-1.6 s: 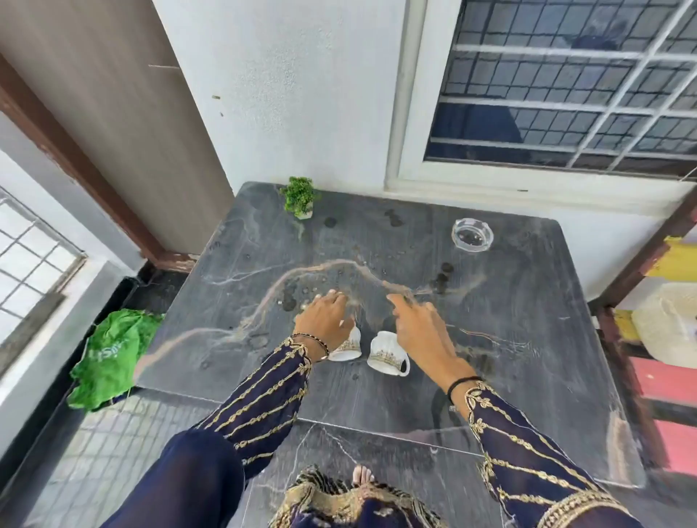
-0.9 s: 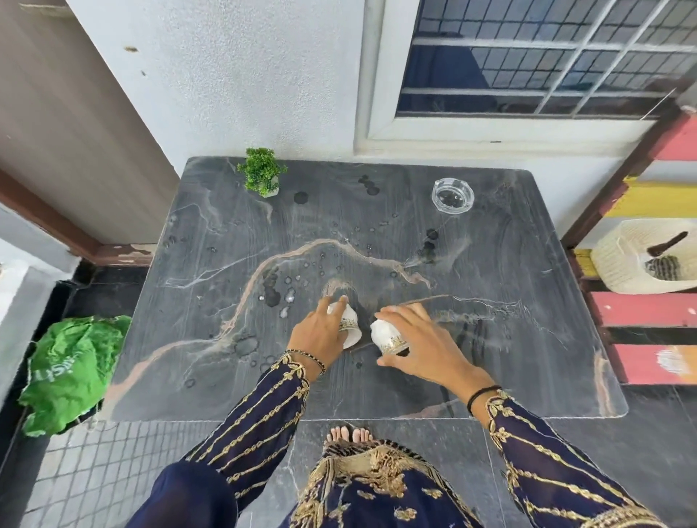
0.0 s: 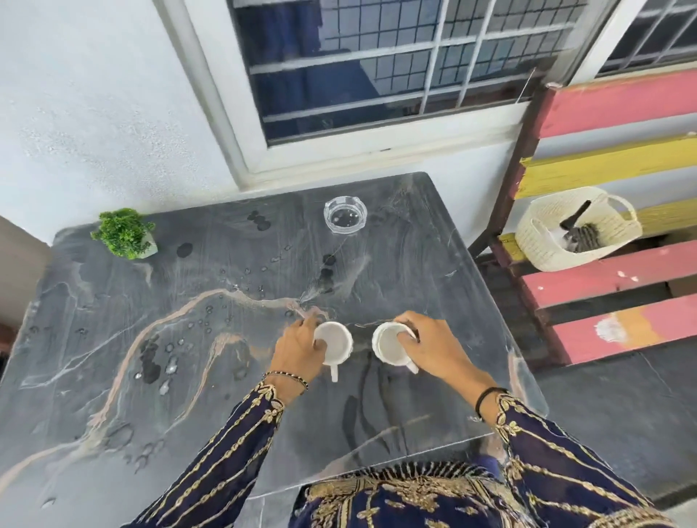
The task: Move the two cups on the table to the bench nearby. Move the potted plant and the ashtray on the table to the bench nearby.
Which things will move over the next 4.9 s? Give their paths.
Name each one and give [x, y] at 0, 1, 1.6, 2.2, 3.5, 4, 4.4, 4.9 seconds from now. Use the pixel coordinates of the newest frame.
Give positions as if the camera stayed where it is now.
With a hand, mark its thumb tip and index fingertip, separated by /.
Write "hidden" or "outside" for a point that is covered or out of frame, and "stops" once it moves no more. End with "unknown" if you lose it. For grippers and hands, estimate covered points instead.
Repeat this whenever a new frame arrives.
white cup with gold pattern: [333, 343] [592, 332] [589, 334] stops
white cup with gold pattern: [393, 343] [621, 324] [616, 330] hidden hidden hidden hidden hidden
small green potted plant: [126, 234] hidden hidden hidden [129, 223] [199, 214] [287, 212] [486, 212]
clear glass ashtray: [345, 214] [345, 214] [345, 214] [345, 214] [345, 214] [346, 216] [362, 224] [520, 225]
left hand: [317, 342]/[320, 320] [585, 325]/[576, 318] [585, 329]/[574, 322] [580, 274]/[570, 273] [141, 230]/[127, 211] [204, 214]/[193, 202] [292, 212]/[285, 195] [513, 210]/[510, 193]
right hand: [402, 334]/[392, 327] [632, 324]/[627, 320] [626, 330]/[624, 327] [595, 271]/[593, 271] [264, 230]/[261, 231] [356, 212]/[371, 205] [376, 219]/[385, 230] [542, 221]/[548, 226]

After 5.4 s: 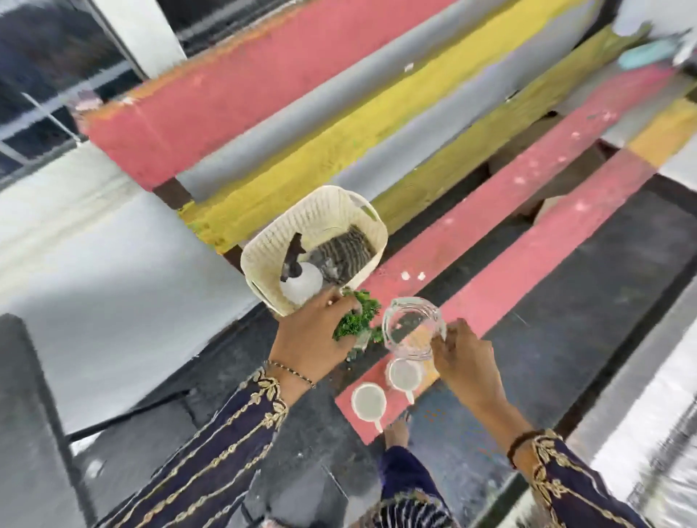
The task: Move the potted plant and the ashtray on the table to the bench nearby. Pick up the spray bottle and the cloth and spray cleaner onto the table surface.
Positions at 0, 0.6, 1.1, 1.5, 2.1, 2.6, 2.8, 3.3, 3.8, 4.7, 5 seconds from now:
small green potted plant: [358, 320] [435, 247] [438, 247] [437, 244] [428, 245] [428, 245] [428, 245] [428, 245] [428, 245] hidden hidden
clear glass ashtray: [414, 328] [479, 302] [480, 302] [480, 294] [474, 299] [474, 299] [474, 299] hidden hidden hidden hidden
white spray bottle with black nozzle: [300, 277] [300, 277] [300, 277] [300, 277] [300, 277] [298, 276] [305, 264] [343, 237] [329, 232] outside hidden
grey striped cloth: [342, 256] [342, 256] [342, 256] [342, 256] [342, 256] [342, 256] [342, 256] [325, 261] [307, 265] outside hidden
left hand: [355, 337]/[357, 312] [430, 260]/[433, 244] [436, 260]/[435, 234] [435, 257]/[427, 227] [293, 294]/[290, 272] [258, 287]/[267, 276] [269, 278]/[274, 267] [333, 268]/[320, 276] [297, 248]/[305, 260] outside outside
right hand: [439, 338]/[446, 338] [499, 316]/[504, 316] [499, 316]/[504, 318] [482, 299]/[492, 294] [327, 291]/[333, 271] [283, 280]/[299, 259] [299, 263]/[308, 243] [336, 236]/[343, 209] [317, 220]/[320, 200] unknown

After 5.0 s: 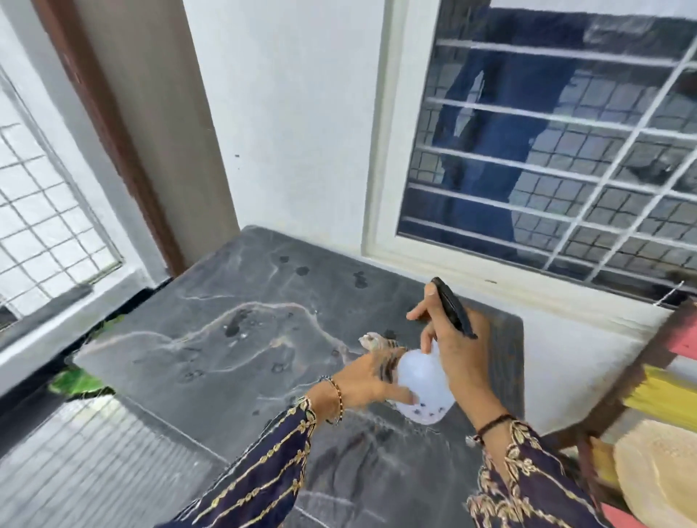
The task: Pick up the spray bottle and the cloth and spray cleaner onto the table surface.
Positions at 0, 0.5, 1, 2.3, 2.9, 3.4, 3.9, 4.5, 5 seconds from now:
white spray bottle with black nozzle: [429, 372] [324, 334] [276, 294] [257, 388] [334, 376] [355, 318] [424, 341] [479, 467] outside
grey striped cloth: [382, 357] [288, 329] [198, 283] [66, 296] [188, 294] [249, 263] [294, 267] [298, 300] [252, 325]
left hand: [417, 401]/[422, 370] [347, 367]/[328, 343] [222, 288]/[221, 283] [91, 305]/[87, 281] [202, 301]/[204, 280] [255, 278]/[259, 261] [294, 279]/[299, 263] [301, 306]/[309, 285] [261, 325]/[270, 303]
right hand: [431, 287]/[416, 319] [307, 259]/[302, 290] [260, 238]/[266, 269] [213, 328]/[244, 359] [310, 301]/[323, 338] [345, 258]/[356, 291] [435, 273]/[436, 309] [489, 363]/[490, 409] [460, 447]/[467, 511]

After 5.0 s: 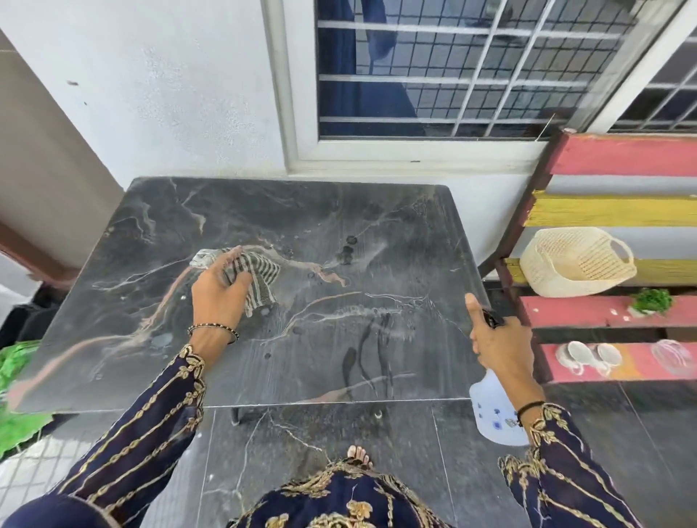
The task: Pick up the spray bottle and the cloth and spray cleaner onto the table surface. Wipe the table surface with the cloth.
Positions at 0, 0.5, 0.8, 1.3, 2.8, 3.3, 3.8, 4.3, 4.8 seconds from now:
white spray bottle with black nozzle: [497, 394] [408, 456] [339, 443] [290, 422] [574, 241] [567, 257] [564, 260] [564, 260] hidden
grey striped cloth: [246, 273] [123, 332] [16, 376] outside [529, 228] [521, 235] [526, 220] [414, 234] [222, 321]
left hand: [246, 273]/[243, 247] [119, 331]/[115, 300] [14, 373]/[8, 339] outside [536, 230]/[536, 219] [524, 235]/[525, 224] [523, 222]/[509, 185] [427, 216]/[413, 202] [167, 289]/[208, 289]
right hand: [469, 292]/[476, 335] [358, 346]/[376, 391] [282, 342]/[316, 375] [233, 327]/[265, 364] [573, 214]/[586, 220] [548, 257]/[570, 252] [540, 228]/[553, 222] [421, 226]/[410, 216] [210, 302]/[215, 293]

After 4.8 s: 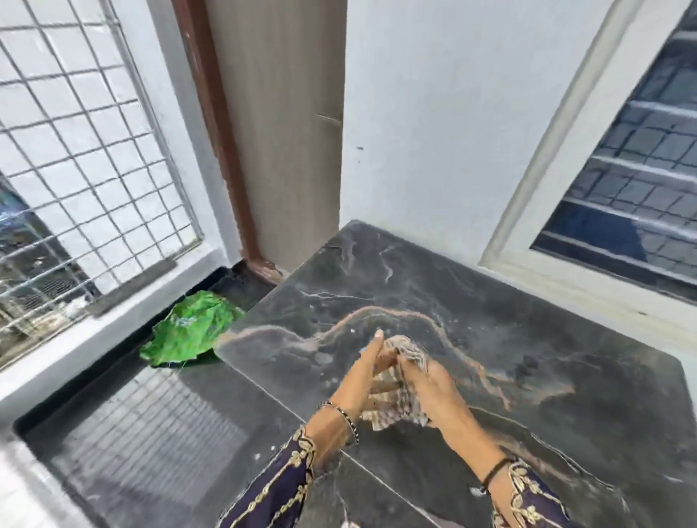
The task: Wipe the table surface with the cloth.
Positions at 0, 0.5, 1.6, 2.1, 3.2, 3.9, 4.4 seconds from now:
grey striped cloth: [400, 381] [310, 343] [281, 363] [272, 317] [363, 235] [364, 262] [301, 346]
left hand: [383, 332]/[404, 346] [236, 309]/[247, 318] [189, 290]/[198, 298] [231, 310]/[234, 305] [323, 281]/[324, 265] [320, 299]/[324, 257] [254, 328]/[272, 311]
right hand: [396, 357]/[396, 348] [301, 355]/[303, 340] [261, 370]/[262, 344] [245, 330]/[238, 315] [345, 231]/[345, 219] [345, 261]/[342, 246] [267, 359]/[263, 343]

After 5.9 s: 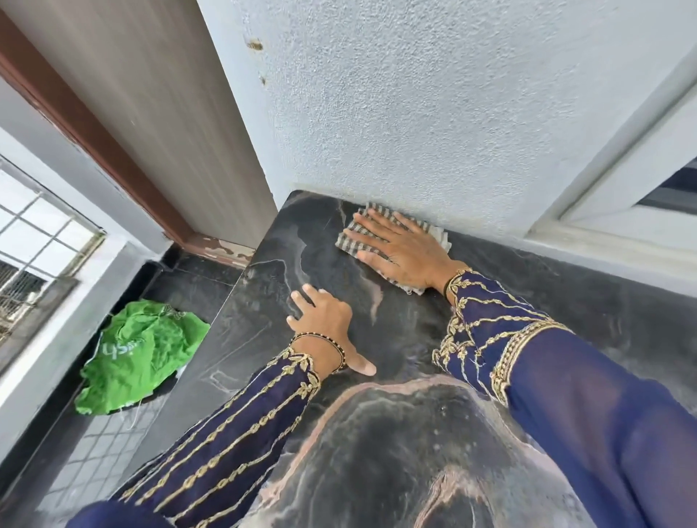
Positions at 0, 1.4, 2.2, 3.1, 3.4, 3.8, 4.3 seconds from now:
grey striped cloth: [393, 246] outside outside [507, 301] [505, 277] [638, 317] [607, 410]
left hand: [373, 374]/[318, 293] outside outside [483, 423]/[422, 317] [478, 427]/[418, 320] [476, 425]/[418, 317] [481, 424]/[449, 329]
right hand: [365, 254]/[350, 228] outside outside [475, 308]/[452, 275] [472, 281]/[453, 251] [594, 308]/[583, 271] [556, 406]/[539, 363]

